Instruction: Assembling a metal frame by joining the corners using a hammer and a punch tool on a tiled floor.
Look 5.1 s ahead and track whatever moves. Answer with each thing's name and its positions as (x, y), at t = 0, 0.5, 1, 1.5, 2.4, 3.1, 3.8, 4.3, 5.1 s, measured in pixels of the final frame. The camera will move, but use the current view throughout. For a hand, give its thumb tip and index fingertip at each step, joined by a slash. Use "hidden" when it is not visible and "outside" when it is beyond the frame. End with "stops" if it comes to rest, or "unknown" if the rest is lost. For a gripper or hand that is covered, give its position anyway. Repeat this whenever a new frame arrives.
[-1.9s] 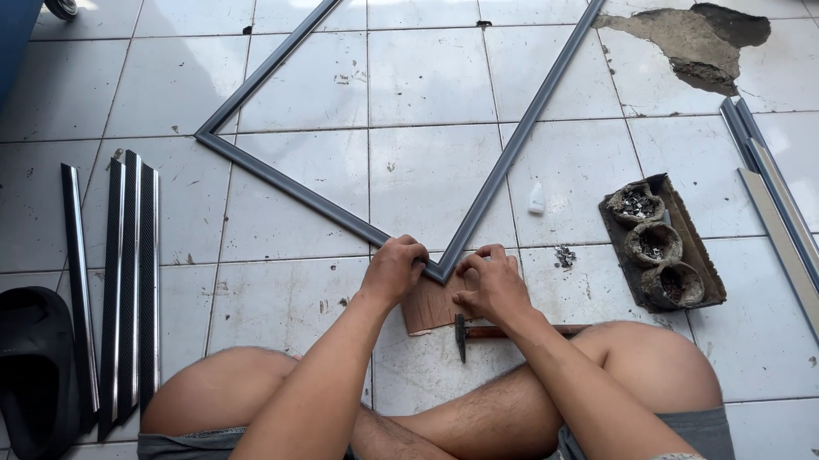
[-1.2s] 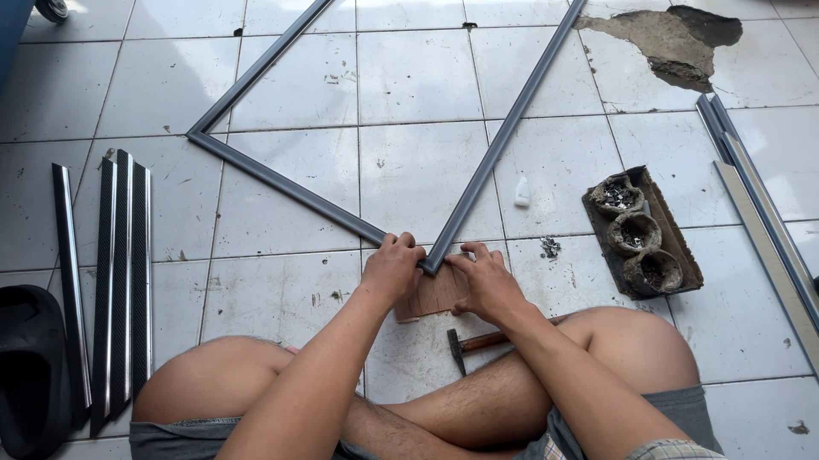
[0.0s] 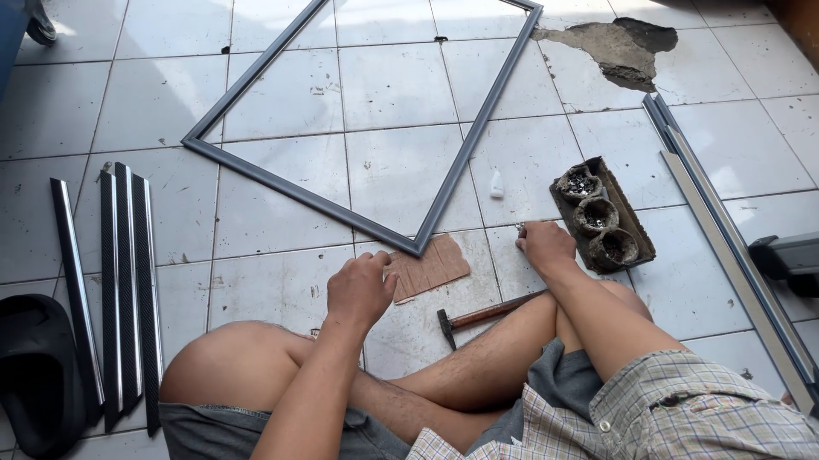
small hammer with wooden handle: (484, 316) (484, 316) (484, 316) (484, 316) (484, 316) (484, 316) (461, 257) (455, 250) (452, 248)
left hand: (390, 276)/(385, 262) (404, 293)/(401, 259) (402, 282)/(405, 247) (406, 282)/(407, 250) (405, 285)/(405, 253) (402, 288)/(405, 250) (397, 291)/(402, 251) (402, 286)/(407, 249) (406, 284)/(408, 251)
right hand: (523, 242)/(525, 242) (485, 226)/(487, 227) (426, 243)/(427, 240) (418, 234)/(409, 228) (415, 236)/(404, 210) (439, 295)/(435, 280) (438, 259)/(433, 249) (430, 238)/(422, 230) (426, 246)/(436, 246)

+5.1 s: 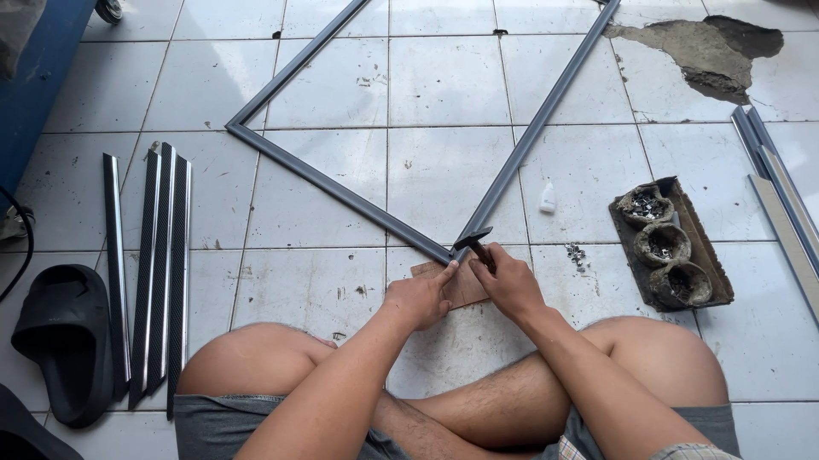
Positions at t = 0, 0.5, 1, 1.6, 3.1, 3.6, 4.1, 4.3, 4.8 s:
small hammer with wooden handle: (499, 268) (494, 274) (494, 270) (498, 277) (500, 277) (521, 261) (527, 274) (525, 280) (525, 280)
right hand: (472, 265)/(481, 266) (465, 304)/(476, 272) (471, 250)/(477, 257) (467, 261)/(475, 270) (469, 260)/(480, 268) (507, 251)/(509, 249) (520, 277)/(524, 261) (570, 261)/(567, 255) (593, 267)/(608, 274)

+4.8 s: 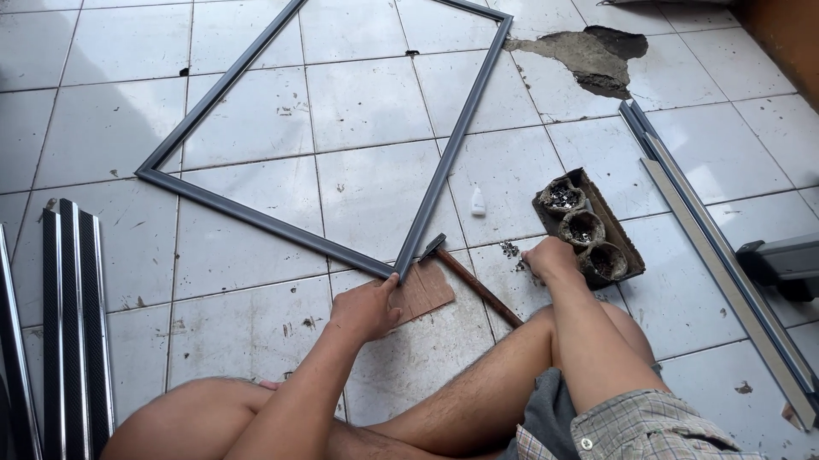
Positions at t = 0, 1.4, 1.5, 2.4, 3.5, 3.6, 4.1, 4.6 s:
left hand: (395, 313)/(392, 281) (379, 309)/(374, 275) stops
right hand: (525, 256)/(539, 260) (397, 271)/(391, 269) (397, 272)/(391, 269) (395, 271)/(398, 271) (392, 291)/(398, 290) (392, 292)/(397, 291) (399, 290)/(395, 288) (400, 264)/(402, 263)

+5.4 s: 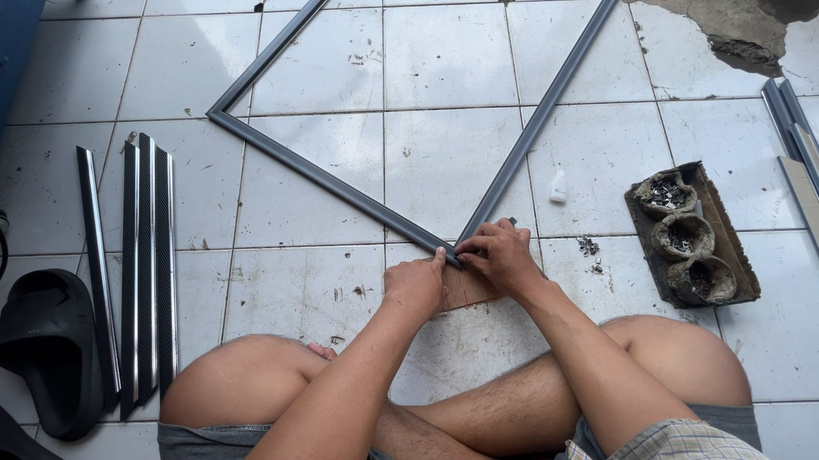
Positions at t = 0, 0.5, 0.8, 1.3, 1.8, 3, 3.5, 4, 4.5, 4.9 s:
small hammer with wooden handle: (537, 268) (537, 268) (537, 268) (538, 277) (526, 273) (506, 282) (507, 288) (504, 278) (508, 293) (509, 289)
right hand: (460, 257)/(459, 253) (463, 248)/(463, 241) (483, 277)/(485, 270) (497, 276)/(499, 274) (513, 243)/(513, 239) (467, 257)/(477, 253) (467, 262)/(474, 266) (475, 249)/(482, 250) (467, 268)/(473, 270) (473, 262)/(480, 266)

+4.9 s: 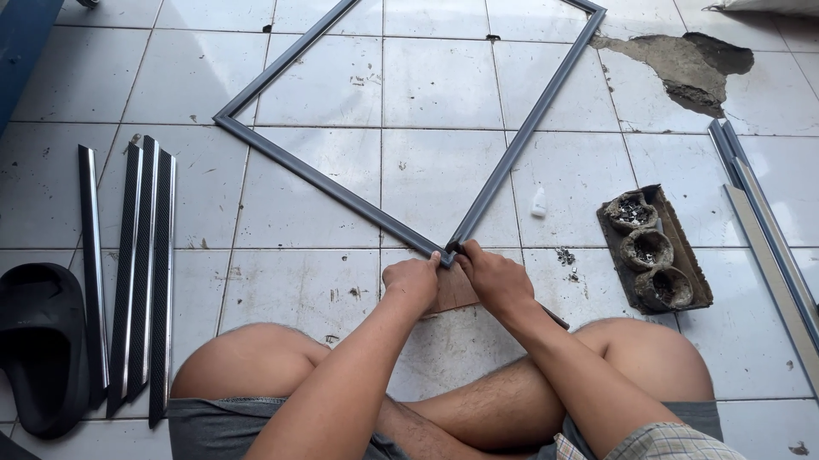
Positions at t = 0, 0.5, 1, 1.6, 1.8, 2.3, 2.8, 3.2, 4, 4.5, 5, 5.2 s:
gray rectangular frame: (416, 91) (416, 91) (424, 89) (439, 88) (476, 83) (530, 98) (498, 102) (443, 93) (376, 87) (376, 90) stops
small hammer with wooden handle: (496, 277) (535, 267) (520, 298) stops
left hand: (427, 284)/(433, 257) (435, 272)/(437, 241) (444, 274)/(441, 235) (469, 271)/(471, 233) (465, 269)/(476, 231) (489, 216)/(477, 243) (335, 176)/(362, 175) (393, 159)/(348, 176) (406, 214)/(374, 208) (434, 282)/(439, 243) (439, 294)/(442, 250) (442, 292)/(442, 253)
right hand: (465, 255)/(470, 261) (510, 254)/(511, 246) (492, 259)/(502, 255) (512, 196)/(494, 204) (542, 180)/(531, 182) (508, 184)/(457, 187) (556, 179)/(528, 177) (565, 201)/(557, 200) (467, 249)/(465, 235) (451, 303)/(465, 262) (450, 295)/(464, 259) (533, 255)/(529, 246)

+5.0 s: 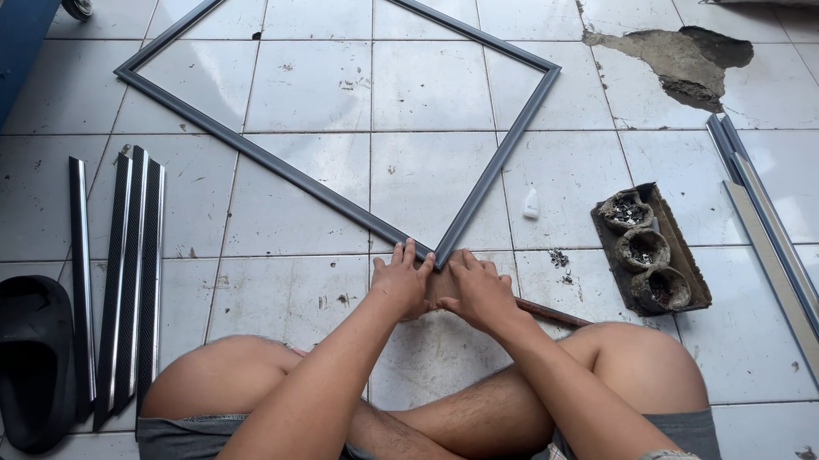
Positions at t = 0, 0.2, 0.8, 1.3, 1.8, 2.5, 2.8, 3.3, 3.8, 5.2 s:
right hand: (439, 303)/(454, 266) (521, 262)/(518, 252) (570, 275)/(564, 270) (561, 272)/(558, 270) (499, 243)/(485, 230) (462, 234)/(459, 227) (456, 261)/(453, 256) (446, 262)/(449, 264) (471, 252)/(471, 252) (437, 251)/(431, 245)

